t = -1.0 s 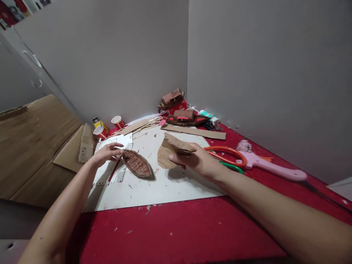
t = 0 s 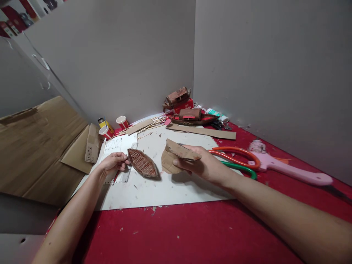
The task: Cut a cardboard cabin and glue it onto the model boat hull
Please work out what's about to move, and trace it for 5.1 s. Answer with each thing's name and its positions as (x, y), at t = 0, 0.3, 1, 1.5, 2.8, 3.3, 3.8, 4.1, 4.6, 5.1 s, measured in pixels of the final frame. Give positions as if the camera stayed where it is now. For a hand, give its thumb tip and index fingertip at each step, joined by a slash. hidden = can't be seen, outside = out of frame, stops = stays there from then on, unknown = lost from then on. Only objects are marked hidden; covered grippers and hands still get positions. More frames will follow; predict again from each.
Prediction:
curved cardboard cabin piece: (176, 155) (180, 164) (176, 167) (178, 171) (181, 158) (179, 159) (164, 139) (144, 142) (137, 150) (142, 140)
scissors with green and orange handles: (230, 160) (230, 160) (230, 160) (230, 160) hidden hidden hidden (211, 157) (212, 152) hidden
right hand: (170, 165)/(181, 163) (177, 161)/(180, 161) (186, 159)/(175, 157) (182, 151)/(170, 142) (194, 137)/(188, 129) (194, 137)/(187, 126) (193, 140)/(190, 128) (209, 157)/(211, 153) (216, 158)/(220, 154) unknown

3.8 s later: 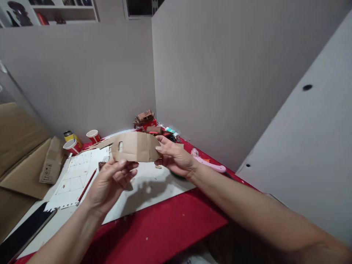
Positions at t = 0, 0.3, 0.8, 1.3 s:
curved cardboard cabin piece: (135, 147) (118, 150) (114, 153) (118, 146)
left hand: (130, 160)/(127, 155) (111, 153)/(106, 150) (100, 157)/(100, 152) (105, 144)/(108, 141)
right hand: (155, 147)/(154, 140) (169, 163)/(170, 160) (173, 164)/(176, 161) unknown

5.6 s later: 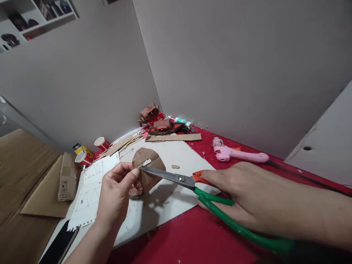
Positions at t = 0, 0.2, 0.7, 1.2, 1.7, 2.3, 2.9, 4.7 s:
curved cardboard cabin piece: (149, 168) (150, 169) (152, 168) (154, 168) (158, 172) (157, 168) (156, 168) (154, 172)
scissors with green and orange handles: (195, 185) (195, 186) (195, 183) (196, 186) (200, 187) (201, 185) (204, 184) (205, 182)
left hand: (140, 169)/(137, 170) (143, 168)/(138, 170) (145, 168)/(139, 170) (148, 169)/(143, 171) (149, 171)/(143, 172) (150, 171)/(142, 172) (148, 170)/(141, 172) (145, 169)/(144, 175)
right hand: (206, 193)/(210, 194) (204, 194)/(209, 198) (204, 192)/(210, 193) (202, 195)/(209, 197) (211, 196)/(216, 197) (207, 194)/(218, 195) (211, 192)/(213, 190) (215, 190)/(211, 187)

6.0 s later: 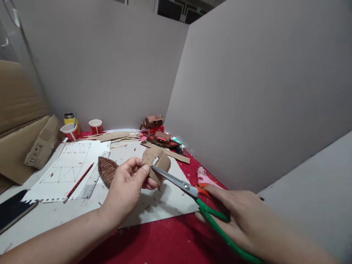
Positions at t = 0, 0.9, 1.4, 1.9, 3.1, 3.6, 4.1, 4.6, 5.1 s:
curved cardboard cabin piece: (157, 165) (158, 171) (157, 160) (156, 160) (162, 172) (170, 173) (165, 172) (169, 177) (168, 171)
scissors with green and orange handles: (197, 195) (205, 199) (211, 197) (204, 193) (211, 215) (220, 224) (212, 221) (206, 218) (228, 216)
left hand: (152, 164)/(147, 169) (158, 172)/(153, 177) (159, 169)/(158, 170) (162, 172)/(160, 169) (174, 183)/(165, 179) (180, 194)/(173, 182) (177, 190)/(169, 181) (180, 192)/(171, 184) (171, 180)/(166, 168)
right hand: (205, 205)/(202, 202) (215, 208)/(214, 202) (221, 204)/(212, 196) (211, 204)/(212, 201) (215, 233)/(220, 228) (220, 251)/(229, 241) unknown

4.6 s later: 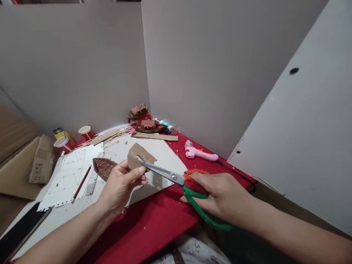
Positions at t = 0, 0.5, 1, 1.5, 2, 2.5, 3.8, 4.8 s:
curved cardboard cabin piece: (141, 158) (140, 154) (136, 147) (135, 146) (142, 153) (144, 154) (136, 161) (142, 164)
scissors with green and orange handles: (184, 182) (199, 175) (173, 192) (165, 188) (170, 194) (166, 197) (169, 205) (185, 202)
left hand: (149, 167)/(145, 164) (141, 160)/(140, 152) (132, 153)/(131, 150) (132, 158)/(131, 156) (129, 152)/(128, 158) (131, 153)/(130, 161) (130, 157)/(131, 159) (136, 168)/(136, 169)
right hand: (183, 195)/(191, 189) (191, 188)/(199, 189) (176, 209)/(176, 205) (166, 203)/(172, 208) (167, 211)/(177, 214) (167, 208)/(170, 217) (172, 216)/(166, 227) (187, 223)/(184, 208)

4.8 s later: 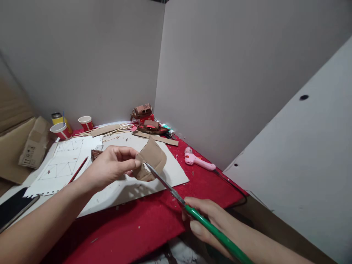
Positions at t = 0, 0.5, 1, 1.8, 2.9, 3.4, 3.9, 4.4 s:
curved cardboard cabin piece: (150, 161) (158, 157) (160, 162) (161, 167) (156, 153) (155, 154) (151, 152) (157, 158)
scissors with green and orange handles: (185, 205) (186, 200) (185, 204) (191, 205) (193, 198) (192, 194) (190, 193) (194, 197)
left hand: (144, 164)/(143, 165) (151, 164)/(149, 161) (151, 167)/(151, 159) (152, 174)/(152, 172) (156, 165)/(149, 157) (157, 167)/(148, 159) (156, 165)/(148, 158) (157, 170)/(150, 162)
right hand: (187, 226)/(181, 211) (181, 219)/(196, 219) (182, 221)/(198, 223) (192, 220)/(204, 219) (193, 214)/(206, 214) (193, 209)/(209, 210) (189, 208)/(205, 208) (195, 212)/(211, 215)

